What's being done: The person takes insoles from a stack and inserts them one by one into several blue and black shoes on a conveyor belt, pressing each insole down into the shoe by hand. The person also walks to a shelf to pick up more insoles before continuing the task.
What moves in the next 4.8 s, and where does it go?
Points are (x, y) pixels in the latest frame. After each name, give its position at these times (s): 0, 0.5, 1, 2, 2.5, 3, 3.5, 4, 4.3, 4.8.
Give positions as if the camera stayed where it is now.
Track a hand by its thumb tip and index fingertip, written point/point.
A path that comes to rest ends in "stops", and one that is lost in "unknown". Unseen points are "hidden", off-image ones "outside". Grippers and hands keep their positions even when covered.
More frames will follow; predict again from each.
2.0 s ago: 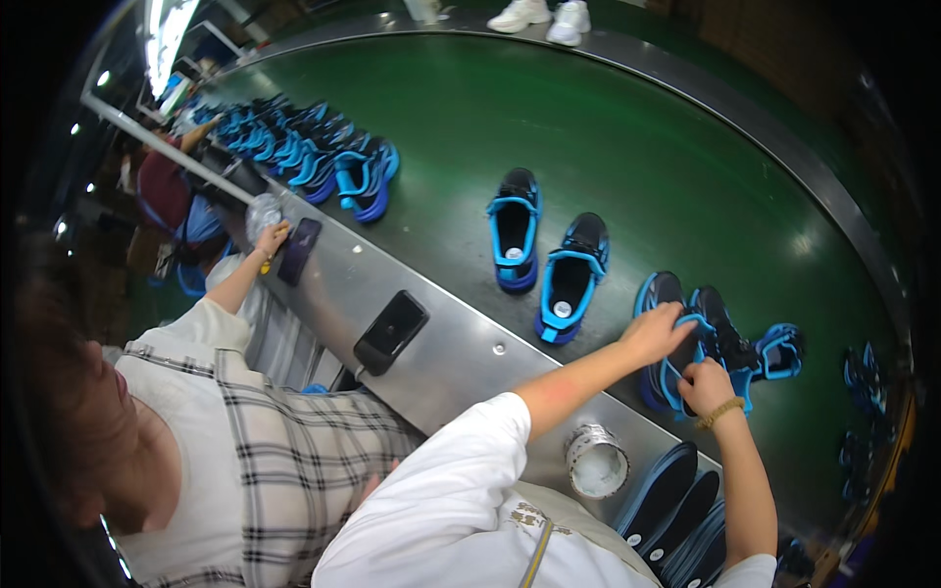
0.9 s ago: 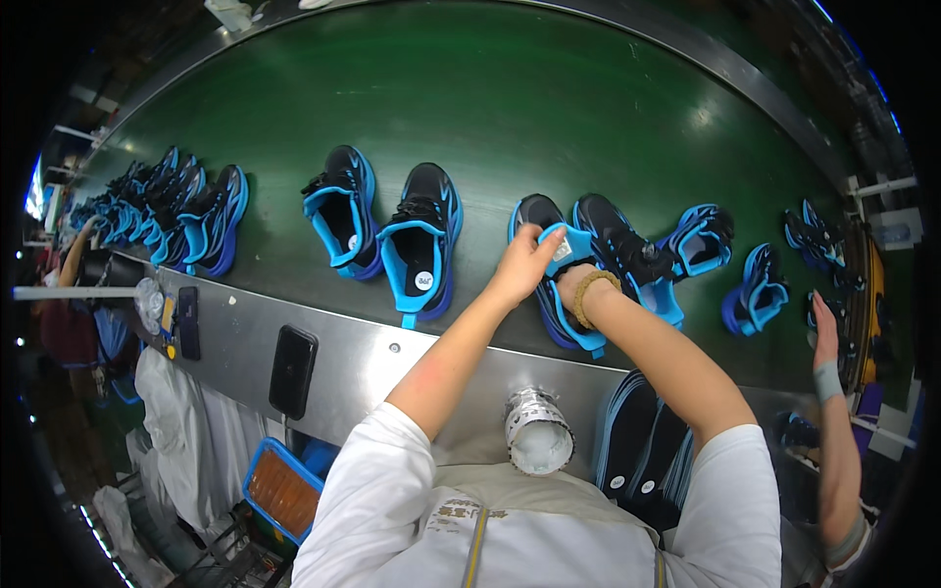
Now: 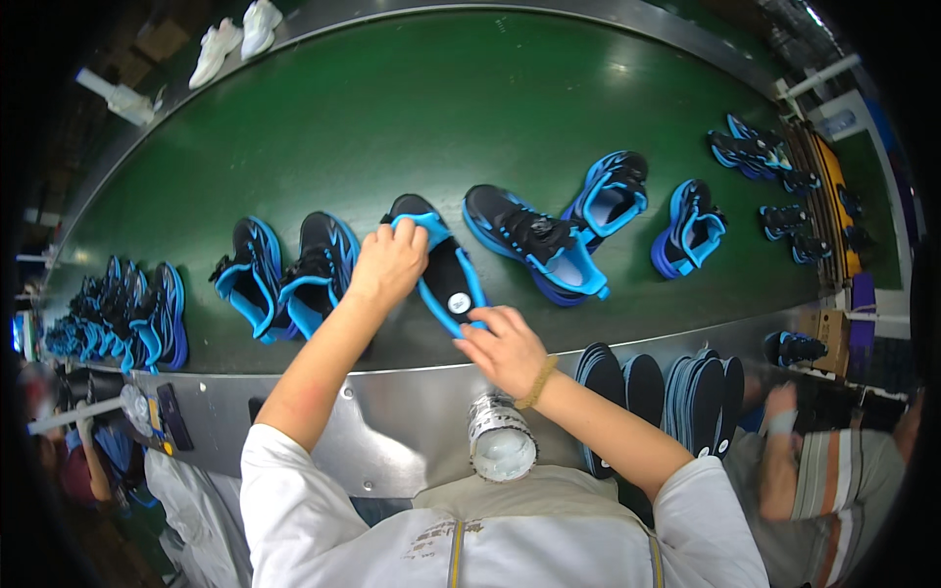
black and blue sneaker: (609, 196) (618, 203) (638, 208) stops
black insole with blue underside: hidden (644, 406) (649, 405) (551, 257) (549, 260) (558, 259) (551, 256) (543, 260) (548, 259) (561, 267)
left hand: (418, 249)/(411, 243) (404, 244)/(395, 243) (501, 249)/(478, 272) (545, 214)/(538, 230) (548, 225)/(533, 218) (537, 211)/(541, 218) (535, 216)/(538, 227) (535, 214)/(532, 225) (532, 210)/(518, 213) (545, 241)/(541, 222)
right hand: (465, 346)/(468, 331) (598, 252)/(611, 241) (638, 406)/(657, 382) (561, 280)/(562, 273) (558, 273)/(560, 267) (581, 282)/(581, 278) (554, 272)/(558, 269) (555, 281)/(557, 274) (534, 281)/(538, 272) (575, 299)/(577, 289)

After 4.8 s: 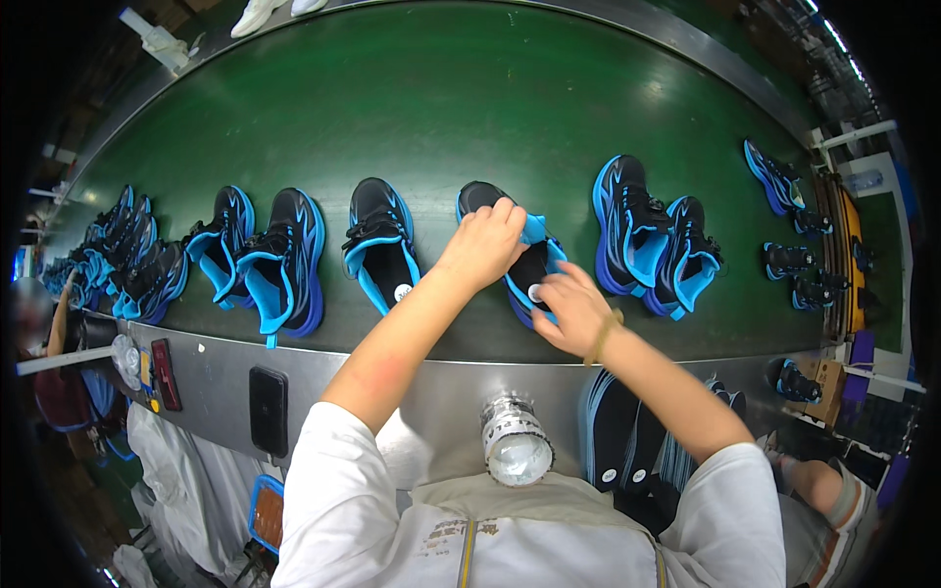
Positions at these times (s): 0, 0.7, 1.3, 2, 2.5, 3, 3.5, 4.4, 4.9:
black and blue sneaker: (628, 225) (628, 225) (625, 228) (608, 268) (606, 255) (607, 259) (605, 259) (602, 258) (601, 278)
black insole with blue underside: hidden (625, 421) (633, 418) (647, 288) (640, 273) hidden hidden hidden (623, 312)
left hand: (518, 246)/(515, 225) (456, 157)/(449, 163) (641, 242)/(637, 200) (630, 234)/(599, 244) (639, 232)/(623, 215) (641, 234)/(622, 237) (634, 230)/(616, 234) (625, 246)/(619, 242) (606, 305)/(607, 296)
right hand: (539, 312)/(544, 301) (584, 372)/(595, 341) (612, 467)/(635, 452) (657, 315)/(655, 313) (634, 299)/(646, 277) (632, 277)/(622, 268) (636, 295)/(622, 248) (622, 313)/(622, 291) (623, 378)/(625, 366)

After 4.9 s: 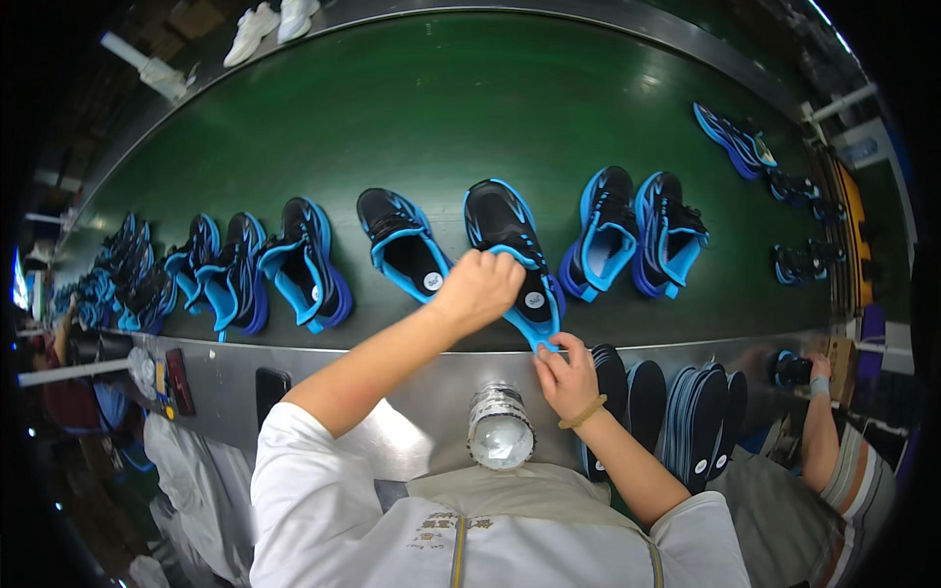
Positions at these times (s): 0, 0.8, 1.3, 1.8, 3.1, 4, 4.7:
black and blue sneaker: (600, 232) (604, 230) (600, 257) (579, 249) (599, 251) (590, 250) (588, 246)
black insole with blue underside: (529, 293) (523, 269) stops
black insole with blue underside: (645, 404) (651, 406) (668, 333) (602, 260) hidden (610, 273) (614, 275)
left hand: (505, 286)/(503, 277) (602, 239)/(612, 204) (610, 225)/(583, 230) (595, 228)/(579, 214) (617, 224)/(610, 199) (586, 251)/(587, 245) (608, 208)/(607, 221)
right hand: (541, 362)/(541, 349) (636, 445)/(659, 425) (665, 330)/(666, 332) (599, 282)/(608, 271) (624, 285)/(614, 270) (613, 320)/(619, 312) (622, 443)/(647, 421)

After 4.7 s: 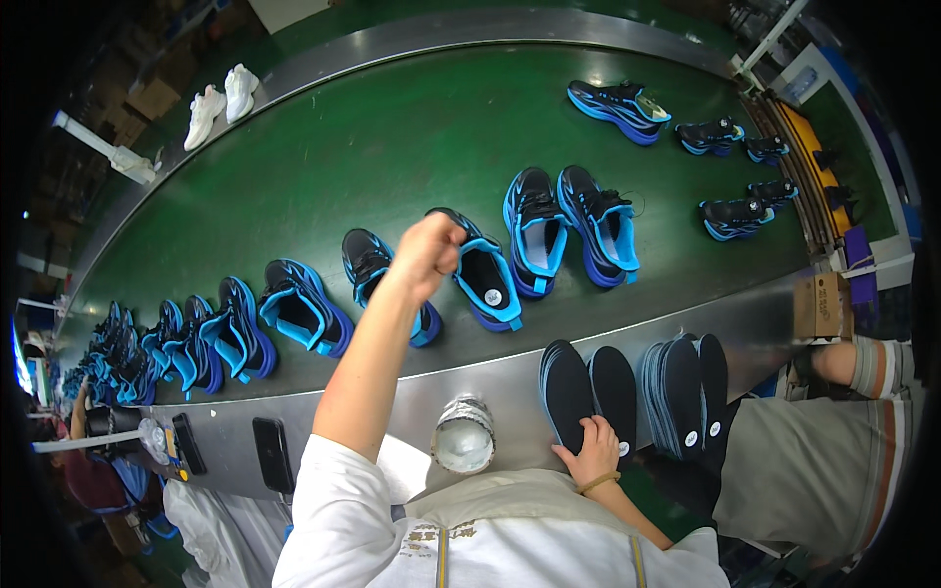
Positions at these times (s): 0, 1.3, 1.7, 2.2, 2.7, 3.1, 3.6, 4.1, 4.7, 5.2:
black and blue sneaker: (535, 231) (546, 258) stops
black insole with blue underside: (566, 395) (561, 260) (558, 264) (562, 264) (562, 268) (561, 272) (572, 289) (567, 274) stops
left hand: (452, 224)/(453, 235) (550, 226)/(527, 242) (553, 227)/(532, 242) (550, 226)/(527, 233) (554, 241)/(554, 230) (552, 249)/(543, 236) (552, 277)/(549, 271) (540, 422)/(524, 425) (560, 410)/(557, 400) (581, 424)/(589, 408)
right hand: (561, 447)/(583, 420) (557, 281)/(563, 266) (568, 285)/(571, 284) (566, 286)/(566, 282) (571, 293)/(556, 282) (571, 298)/(578, 297) (587, 339)/(591, 324) (603, 330)/(609, 311) (652, 407)/(672, 376) (665, 406)/(678, 383)

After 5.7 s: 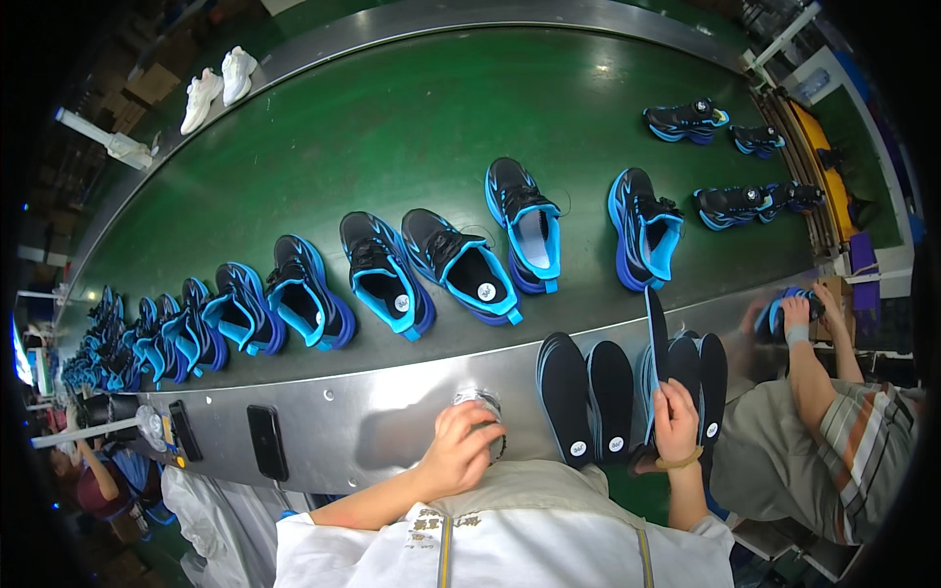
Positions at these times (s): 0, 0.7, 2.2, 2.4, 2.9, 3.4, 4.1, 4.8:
black and blue sneaker: (525, 225) (527, 227) (533, 241) (536, 244) (531, 238) stops
black and blue sneaker: (644, 229) (644, 229) (644, 229) (644, 229) (644, 229) (644, 229) (675, 238) (642, 231)
black insole with blue underside: (656, 353) (568, 272) (542, 249) stops
black insole with blue underside: hidden hidden hidden hidden hidden (609, 394) (626, 374) (676, 242)
left hand: (480, 437)/(500, 420) (522, 196)/(511, 189) (530, 208)/(517, 211) (536, 207)/(523, 205) (533, 222)/(535, 206) (519, 223)/(519, 215) (656, 232)/(654, 179) (622, 188)/(600, 193)
right hand: (659, 395)/(662, 385) (564, 271)/(572, 272) (558, 293)/(549, 271) (555, 283)/(550, 273) (553, 291)/(560, 283) (575, 329)/(579, 300) (612, 428)/(632, 405) (679, 272)/(681, 273)

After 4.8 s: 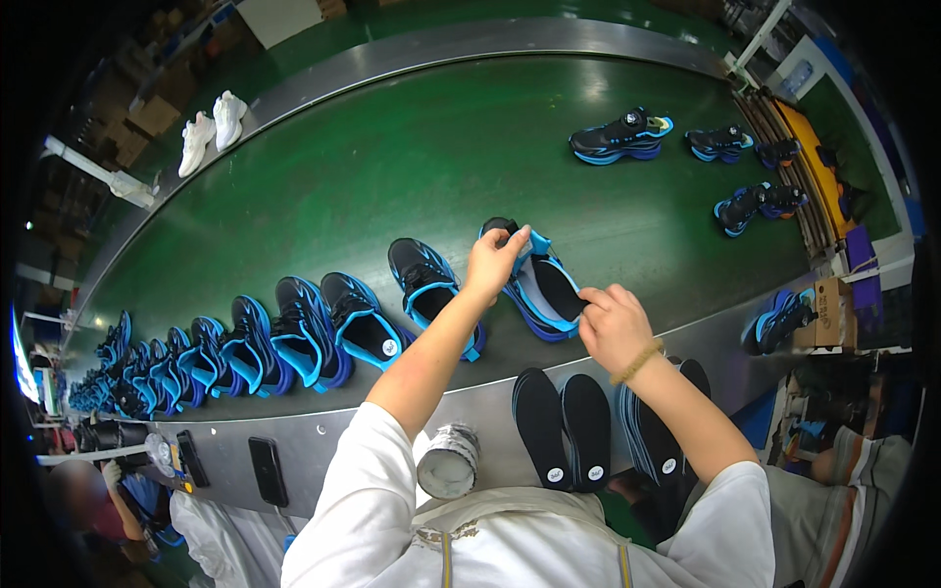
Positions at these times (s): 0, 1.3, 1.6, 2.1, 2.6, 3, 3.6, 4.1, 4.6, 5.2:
black and blue sneaker: hidden (619, 263) (619, 263) (619, 263) (619, 263) (619, 263) (619, 263) (610, 272) (584, 273) (579, 273)
black insole with blue underside: (559, 291) (541, 281) (543, 281) (533, 286) (550, 295) (545, 288) (555, 293) stops
black insole with blue underside: hidden hidden hidden hidden hidden (632, 405) (631, 405) (687, 360) (600, 277) (593, 280)
left hand: (527, 230)/(513, 237) (532, 244)/(520, 259) (533, 246)/(519, 265) (535, 256)/(530, 236) (538, 289)/(532, 274) (510, 261)/(511, 245) (540, 190)/(534, 202) (622, 246)/(610, 230) (598, 237)/(573, 248) (592, 238)/(569, 251)
right hand: (587, 319)/(590, 319) (545, 303)/(549, 298) (537, 300)/(546, 285) (560, 328)/(563, 315) (575, 363)/(575, 352) (559, 354)/(562, 331) (621, 445)/(639, 418) (697, 381)/(695, 382) (608, 295)/(612, 295) (604, 300)/(605, 296)

